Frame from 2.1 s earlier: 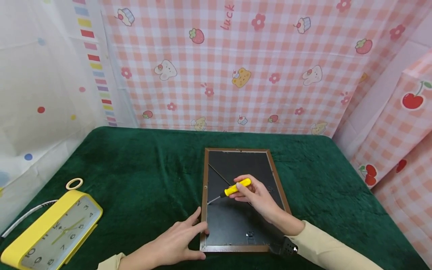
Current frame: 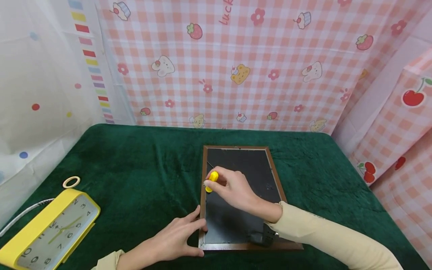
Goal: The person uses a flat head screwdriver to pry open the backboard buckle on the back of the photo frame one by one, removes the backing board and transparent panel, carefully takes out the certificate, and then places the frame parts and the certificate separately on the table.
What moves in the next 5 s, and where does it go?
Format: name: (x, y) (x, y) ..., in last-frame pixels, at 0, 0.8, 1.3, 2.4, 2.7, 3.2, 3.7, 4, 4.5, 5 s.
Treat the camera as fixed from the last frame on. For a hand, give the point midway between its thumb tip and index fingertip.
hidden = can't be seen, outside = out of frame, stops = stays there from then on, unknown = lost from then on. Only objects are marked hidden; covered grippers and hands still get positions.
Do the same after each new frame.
yellow-handled screwdriver: (211, 184) (202, 182) (221, 184) (230, 169) (224, 166) (218, 165) (209, 163) (205, 162) (218, 161) (275, 167)
left hand: (206, 239) (206, 239) (206, 240) (206, 240) (206, 240) (205, 240) (206, 239) (206, 239) (206, 238) (200, 189)
right hand: (206, 181) (196, 180) (221, 177) (231, 162) (225, 160) (216, 158) (205, 159) (200, 158) (217, 153) (278, 155)

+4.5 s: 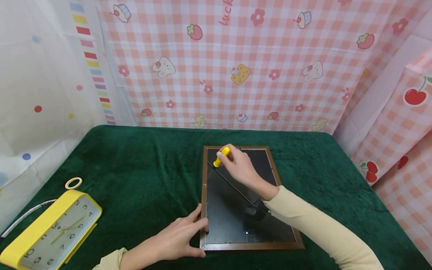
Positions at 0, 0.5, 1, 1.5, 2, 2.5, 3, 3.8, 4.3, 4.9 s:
yellow-handled screwdriver: (218, 161) (276, 167) (285, 185) (284, 186) (289, 187) (294, 202) (290, 196) (295, 180) (287, 174) (284, 176)
brown wooden photo frame: (244, 197) (244, 197) (244, 197) (245, 196) (245, 195) (228, 183) (225, 188) (229, 197) (227, 207) (226, 214)
black backing board: (243, 194) (243, 194) (243, 194) (244, 194) (244, 193) (229, 182) (225, 187) (229, 196) (227, 205) (226, 211)
left hand: (207, 239) (201, 190) (205, 153) (210, 147) (208, 147) (184, 145) (174, 156) (172, 192) (165, 225) (163, 234)
right hand: (218, 153) (278, 155) (287, 174) (287, 178) (291, 178) (293, 187) (290, 182) (291, 165) (278, 161) (276, 161)

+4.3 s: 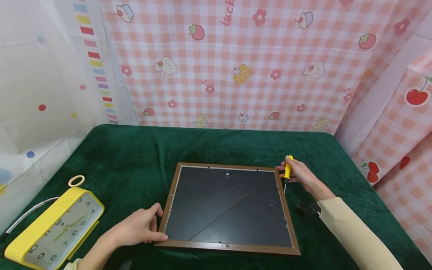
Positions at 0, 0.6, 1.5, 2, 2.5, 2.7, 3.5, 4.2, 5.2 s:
yellow-handled screwdriver: (288, 173) (286, 175) (316, 177) (327, 190) (328, 201) (328, 205) (335, 208) stops
left hand: (167, 223) (165, 232) (167, 227) (167, 228) (167, 228) (167, 228) (176, 180) (179, 170) (179, 170)
right hand: (279, 160) (277, 161) (318, 164) (335, 182) (335, 193) (335, 198) (291, 177) (235, 202) (221, 204)

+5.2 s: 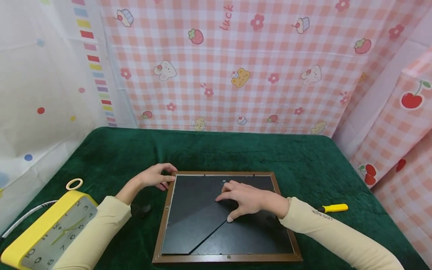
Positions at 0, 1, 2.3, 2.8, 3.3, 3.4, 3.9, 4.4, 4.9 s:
black backing board: (226, 213) (227, 212) (250, 212) (251, 212) (252, 212) (251, 212) (261, 202) (285, 166) (307, 158)
right hand: (220, 207) (222, 205) (246, 200) (285, 171) (291, 181) (290, 181) (302, 175) (330, 168) (348, 171)

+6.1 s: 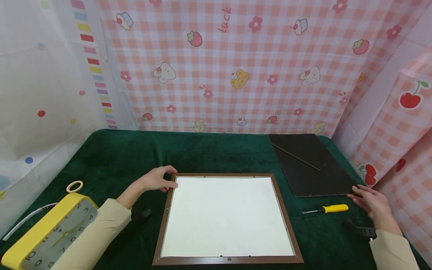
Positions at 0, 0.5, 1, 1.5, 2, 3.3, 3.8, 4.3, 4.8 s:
pink-bordered certificate: (225, 215) (225, 215) (225, 215) (225, 215) (225, 215) (227, 203) (228, 212) (257, 185) (287, 183)
right hand: (342, 183) (339, 176) (276, 178) (215, 217) (185, 241) (179, 229) (219, 183) (277, 158) (316, 163)

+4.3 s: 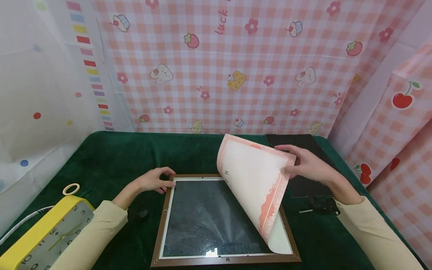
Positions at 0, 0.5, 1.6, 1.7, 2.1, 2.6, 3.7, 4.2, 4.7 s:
pink-bordered certificate: (254, 184) (284, 182) (304, 171) (306, 163) (280, 148) (245, 146) (224, 145) (223, 153) (222, 154)
right hand: (274, 158) (312, 163) (351, 161) (351, 159) (324, 157) (286, 155) (260, 155) (258, 157) (257, 158)

